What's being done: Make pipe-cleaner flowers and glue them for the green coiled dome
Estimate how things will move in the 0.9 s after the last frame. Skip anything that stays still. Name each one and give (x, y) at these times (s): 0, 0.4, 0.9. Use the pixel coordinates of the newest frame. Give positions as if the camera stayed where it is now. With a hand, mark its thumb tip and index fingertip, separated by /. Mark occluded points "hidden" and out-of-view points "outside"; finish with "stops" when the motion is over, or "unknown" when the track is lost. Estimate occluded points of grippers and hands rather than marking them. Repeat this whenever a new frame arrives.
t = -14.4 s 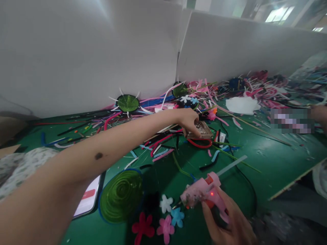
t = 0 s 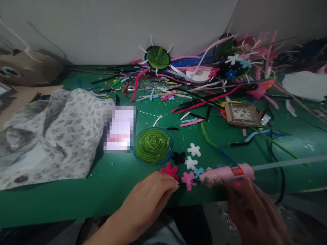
left hand: (173, 188)/(178, 187) (184, 185)/(188, 183) (184, 183)/(188, 181)

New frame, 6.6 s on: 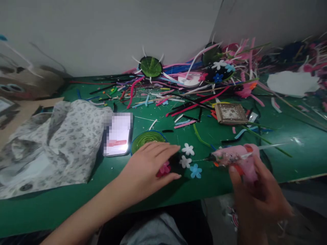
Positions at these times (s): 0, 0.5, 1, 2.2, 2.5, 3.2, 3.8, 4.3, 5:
light pink pipe-cleaner flower: hidden (152, 131) (154, 112) (176, 144) (179, 131) (165, 123) (154, 119) (156, 124) (172, 138)
left hand: (175, 170)/(177, 150) (156, 132)/(160, 131) (156, 69)/(159, 72) (168, 137)/(185, 88) (181, 145)/(196, 131) (166, 131)/(176, 119) (158, 122)/(161, 119) (159, 127)/(160, 124) (173, 142)/(176, 139)

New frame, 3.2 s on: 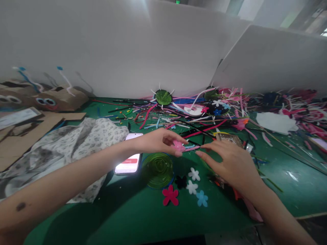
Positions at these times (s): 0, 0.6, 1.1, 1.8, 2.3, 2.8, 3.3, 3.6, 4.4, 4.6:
pink hot glue gun: (230, 184) (230, 184) (230, 184) (232, 177) (235, 176) (230, 173) (228, 171) (227, 171) stops
light pink pipe-cleaner flower: (178, 146) (167, 141) (166, 146) (181, 161) (184, 163) stops
left hand: (183, 154)/(188, 145) (173, 145)/(174, 143) (171, 149)/(171, 146) (184, 165)/(186, 162) (177, 164)/(178, 161) (160, 163)/(159, 163) (161, 136)/(161, 134) (163, 137)/(161, 136) (171, 138)/(168, 139) (186, 159)/(185, 160)
right hand: (200, 152)/(203, 148) (232, 140)/(233, 144) (242, 195)/(236, 193) (232, 186)/(246, 181) (229, 183)/(250, 178) (230, 185)/(245, 170) (229, 182)/(243, 169) (228, 184)/(241, 171) (226, 184)/(234, 172) (226, 183)/(235, 171)

